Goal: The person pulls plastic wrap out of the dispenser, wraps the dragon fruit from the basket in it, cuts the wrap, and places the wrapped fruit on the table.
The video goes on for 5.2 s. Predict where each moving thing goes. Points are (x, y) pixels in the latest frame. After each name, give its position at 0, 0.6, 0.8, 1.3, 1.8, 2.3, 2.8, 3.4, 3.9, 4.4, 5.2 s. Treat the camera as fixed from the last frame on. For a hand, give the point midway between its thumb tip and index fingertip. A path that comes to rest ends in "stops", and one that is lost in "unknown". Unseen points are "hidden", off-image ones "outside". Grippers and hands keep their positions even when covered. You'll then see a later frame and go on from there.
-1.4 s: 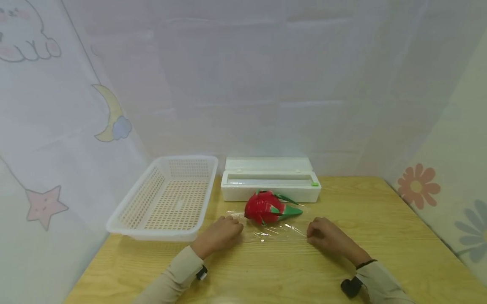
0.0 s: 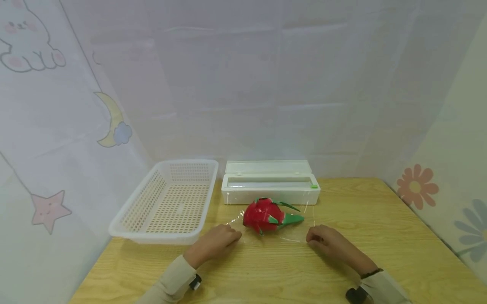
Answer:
red and green dragon fruit: (266, 215) (266, 218) (266, 218) (266, 214) (266, 213) (266, 211) (267, 210) (267, 202) (267, 196) (267, 191) (267, 175)
clear plastic wrap sheet: (272, 220) (273, 218) (272, 215) (270, 210) (269, 209) (269, 208) (269, 207) (268, 200) (268, 196) (269, 191) (269, 177)
left hand: (239, 245) (241, 233) (243, 226) (249, 214) (250, 213) (257, 212) (258, 213) (258, 208) (263, 199) (260, 191) (262, 174)
right hand: (314, 244) (313, 233) (308, 223) (294, 213) (288, 216) (285, 212) (287, 213) (291, 210) (292, 200) (289, 199) (291, 182)

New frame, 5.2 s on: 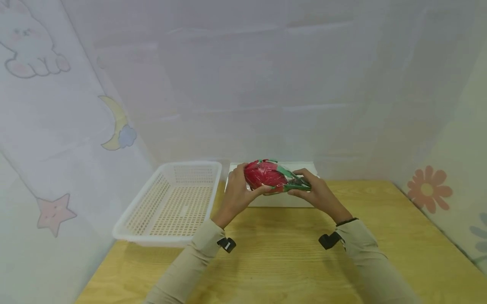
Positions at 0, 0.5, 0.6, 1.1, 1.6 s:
red and green dragon fruit: (270, 177) (269, 172) (269, 172) (269, 165) (269, 156)
clear plastic wrap sheet: (272, 179) (272, 175) (272, 174) (272, 169) (273, 162)
left hand: (265, 176) (264, 171) (264, 169) (262, 162) (263, 152)
right hand: (296, 184) (295, 180) (296, 179) (295, 172) (297, 164)

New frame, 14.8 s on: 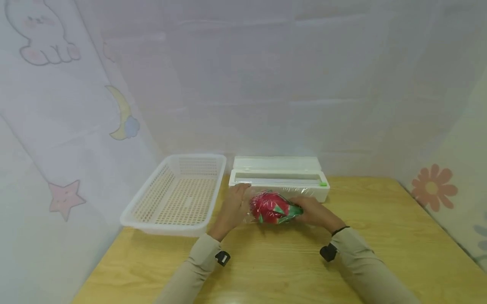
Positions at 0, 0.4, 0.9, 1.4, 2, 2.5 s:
red and green dragon fruit: (273, 208) (274, 205) (274, 201) (275, 192) (274, 181) (276, 161)
clear plastic wrap sheet: (273, 205) (276, 204) (276, 200) (278, 192) (278, 182) (280, 165)
left hand: (259, 193) (266, 211) (266, 201) (266, 196) (264, 183) (263, 161)
right hand: (295, 213) (293, 214) (293, 204) (306, 190) (313, 176) (314, 159)

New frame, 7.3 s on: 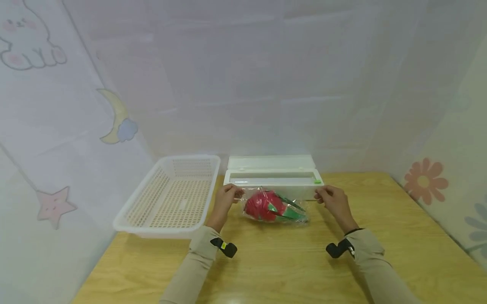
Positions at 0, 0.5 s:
left hand: (246, 191) (258, 170)

